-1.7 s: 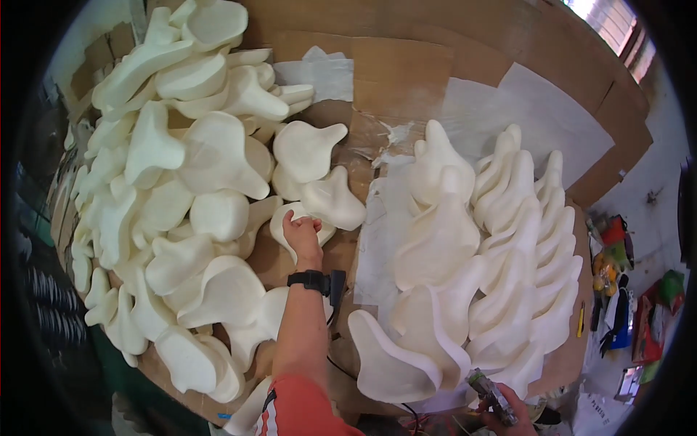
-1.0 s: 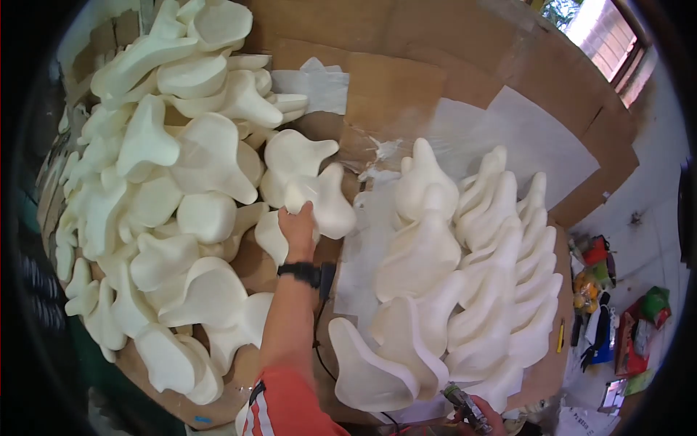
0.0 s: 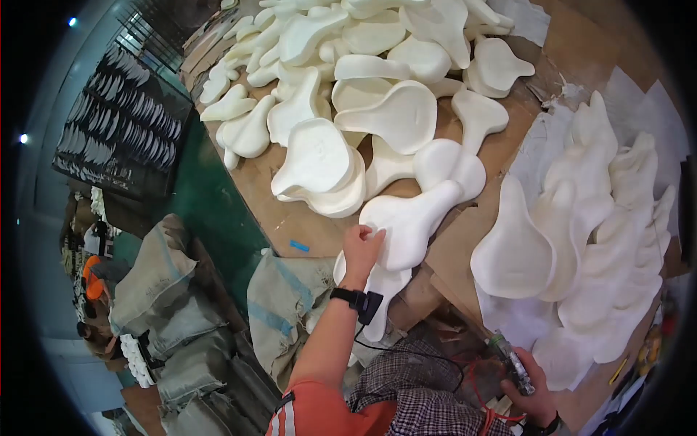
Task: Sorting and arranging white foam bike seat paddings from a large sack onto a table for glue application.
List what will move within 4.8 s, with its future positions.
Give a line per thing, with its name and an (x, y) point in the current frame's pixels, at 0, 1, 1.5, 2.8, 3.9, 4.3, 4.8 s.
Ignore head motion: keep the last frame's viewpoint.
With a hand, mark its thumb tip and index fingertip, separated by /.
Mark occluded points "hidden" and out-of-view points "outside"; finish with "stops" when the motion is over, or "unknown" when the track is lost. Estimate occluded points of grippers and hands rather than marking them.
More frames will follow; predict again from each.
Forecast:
metal glue spray gun: (512, 363) (503, 386) (500, 395) (545, 406) outside outside outside
white foam seat pad: (405, 223) (382, 171) stops
white foam seat pad: (379, 292) (379, 292) (364, 287) (335, 99) stops
nested white foam seat pads: (512, 249) (512, 249) (512, 249) (525, 251) (507, 288) (487, 272) (529, 256)
left hand: (381, 232)/(368, 230) (299, 258)/(307, 262) (345, 303)/(352, 304) (502, 263)/(492, 251) (476, 278)/(475, 267) (450, 267)/(450, 258) (499, 236)/(498, 227)
right hand: (502, 386)/(513, 349) (489, 408)/(504, 376) (487, 411)/(504, 382) (530, 421)/(550, 396) outside/(564, 435) outside/(586, 426) outside/(589, 424)

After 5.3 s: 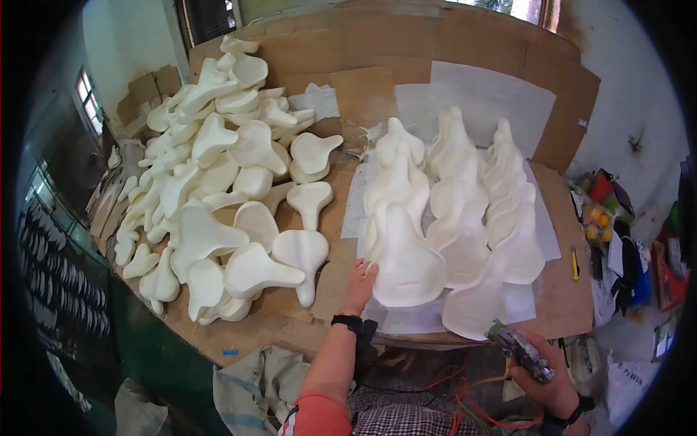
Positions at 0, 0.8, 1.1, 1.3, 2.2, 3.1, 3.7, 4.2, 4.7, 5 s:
metal glue spray gun: (522, 351) (537, 327) (483, 327) (483, 321) (568, 384) (569, 367) (592, 371) (579, 353) (598, 330) (606, 311)
nested white foam seat pads: (406, 265) (386, 305) (274, 235) (219, 148) hidden hidden hidden hidden hidden hidden
nested white foam seat pads: (476, 305) (476, 305) (476, 305) (476, 305) (476, 305) (456, 270) (470, 266) (499, 258) (526, 271) (463, 230)
left hand: (375, 268)/(377, 265) (359, 290)/(355, 284) (247, 248)/(254, 243) (219, 206)/(218, 198) (448, 310)/(443, 289) (418, 274)/(416, 261) (450, 266)/(441, 241) (469, 264)/(471, 248) (497, 281)/(500, 256) (427, 249)/(421, 223)
right hand: (511, 375)/(518, 337) (525, 350)/(528, 319) (480, 344)/(476, 330) (479, 338)/(474, 323) (557, 401)/(568, 374) (558, 385)/(571, 355) (584, 383)/(594, 362) (570, 363)/(577, 347) (595, 341)/(601, 320) (600, 320)/(602, 305)

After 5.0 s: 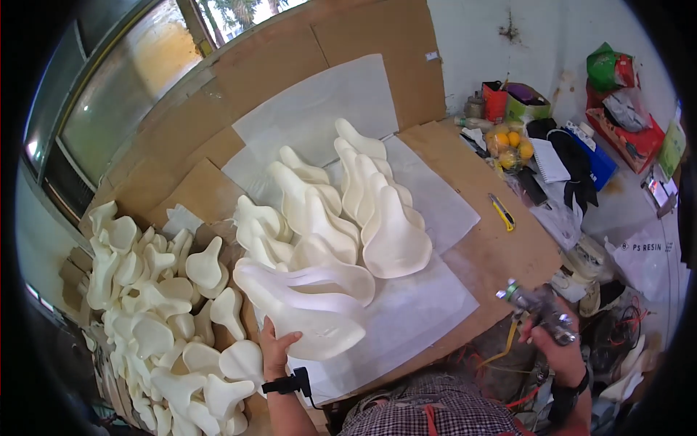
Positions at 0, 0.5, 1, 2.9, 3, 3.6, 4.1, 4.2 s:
metal glue spray gun: (538, 311) (525, 317) (482, 310) (409, 375) (407, 370) (469, 358) (506, 300) (502, 305)
nested white foam seat pads: (310, 314) (413, 264) (380, 269) hidden hidden hidden hidden hidden
nested white foam seat pads: (286, 311) (286, 311) (286, 311) (278, 259) (258, 256) (336, 245) (331, 262) (332, 262)
left hand: (301, 337)/(288, 312) (394, 273)/(392, 249) (356, 306)/(325, 267) (274, 286)/(271, 272) (256, 284)/(254, 271) (314, 261)/(306, 250) (315, 269)/(320, 251) (318, 272)/(323, 257)
right hand: (528, 334)/(532, 299) (519, 335)/(520, 305) (474, 324)/(472, 308) (398, 394)/(410, 362) (396, 390)/(409, 357) (450, 385)/(466, 344) (499, 318)/(505, 287) (493, 323)/(496, 294)

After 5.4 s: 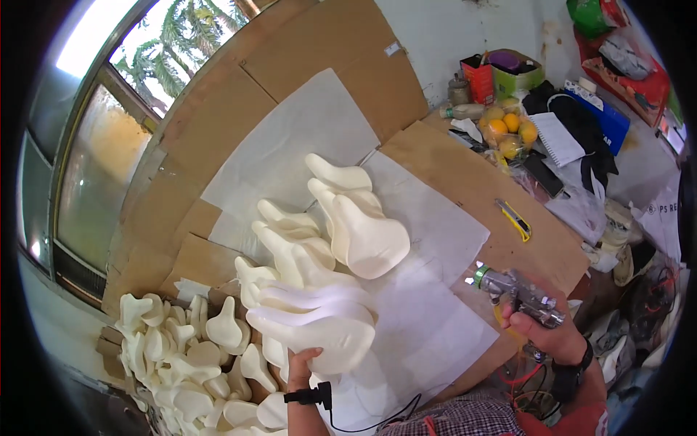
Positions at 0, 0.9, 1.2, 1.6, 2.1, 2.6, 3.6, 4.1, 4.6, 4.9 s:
metal glue spray gun: (517, 295) (481, 327) (407, 359) (350, 411) outside outside (384, 431) (432, 382) (448, 373) (401, 377)
nested white foam seat pads: (321, 330) (404, 268) (119, 275) (131, 317) stops
nested white foam seat pads: (312, 377) (312, 377) (312, 377) (312, 377) (312, 377) (297, 375) (288, 340) (283, 350) (330, 292) (251, 315)
left hand: (319, 351)/(308, 328) (373, 324)/(329, 288) (123, 365)/(108, 351) (213, 408)/(207, 394) (273, 396)/(268, 385) (291, 380)/(283, 371) (281, 352)/(270, 339) (280, 369)/(284, 359) (315, 312)/(313, 294) (249, 340)/(247, 323)
right hand: (508, 325)/(508, 284) (476, 347)/(479, 335) (409, 374)/(401, 355) (354, 428)/(347, 399) outside/(349, 427) outside/(344, 435) outside/(387, 414) (416, 401)/(435, 361) (432, 390)/(446, 359) (394, 393)/(404, 363)

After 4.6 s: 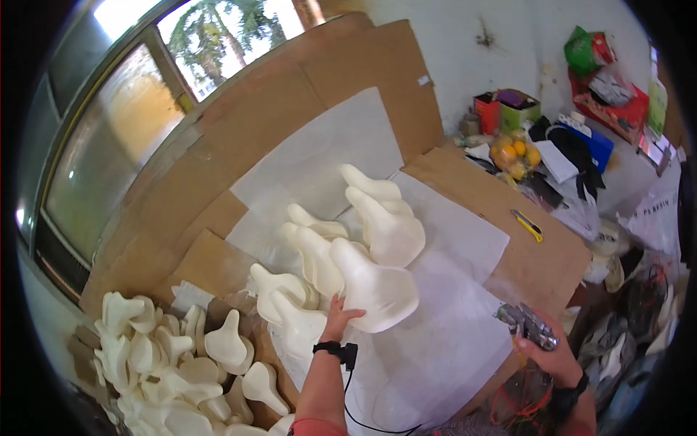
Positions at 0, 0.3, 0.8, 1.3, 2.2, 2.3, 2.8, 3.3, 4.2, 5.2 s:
metal glue spray gun: (528, 326) (484, 344) (483, 363) (449, 358) (471, 338) (466, 325) (472, 330) (477, 323) (467, 333) (367, 319)
nested white foam seat pads: (377, 291) (296, 311) (381, 293) (134, 243) (123, 305) (123, 305) (123, 305) (123, 305) (123, 305) hidden
nested white foam seat pads: (300, 325) (300, 325) (300, 325) (300, 325) (319, 320) (315, 325) (350, 272) (362, 282) (352, 271) (128, 276)
left hand: (359, 313)/(352, 296) (291, 340)/(285, 322) (362, 307)/(354, 289) (143, 312)/(137, 299) (314, 331)/(300, 323) (303, 338)/(293, 332) (332, 287)/(319, 277) (360, 300)/(352, 293) (347, 285)/(328, 269) (276, 317)/(275, 314)
right hand: (519, 344)/(522, 317) (480, 361)/(483, 333) (478, 379)/(478, 353) (448, 374)/(441, 346) (466, 361)/(469, 325) (458, 355)/(461, 315) (466, 351)/(467, 319) (471, 345)/(472, 315) (460, 350)/(464, 325) (364, 340)/(365, 304)

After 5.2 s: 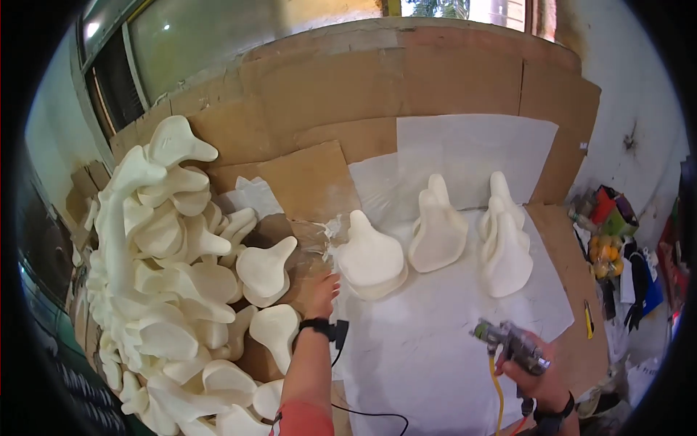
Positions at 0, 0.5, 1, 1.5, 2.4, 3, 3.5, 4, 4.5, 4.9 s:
metal glue spray gun: (512, 346) (512, 321) (547, 338) (541, 341) (541, 337) (541, 322) (509, 342) (492, 352) (471, 354) (473, 356)
nested white foam seat pads: (370, 256) (300, 248) (360, 259) (380, 265) (454, 262) (405, 270) (465, 242) (460, 256) (451, 252) (473, 269)
left hand: (336, 276)/(333, 271) (276, 276)/(275, 274) (331, 280)/(329, 276) (355, 277)/(331, 276) (417, 262)/(417, 245) (351, 284)/(349, 261) (436, 239)/(437, 222) (431, 252)/(431, 230) (431, 249)/(433, 226) (448, 275)/(446, 249)
right hand: (504, 366)/(511, 329) (501, 346)/(503, 312) (541, 355)/(544, 328) (535, 358)/(541, 328) (533, 352)/(538, 330) (533, 338)/(538, 313) (504, 353)/(505, 338) (483, 365)/(487, 349) (463, 364)/(467, 352) (466, 366)/(470, 352)

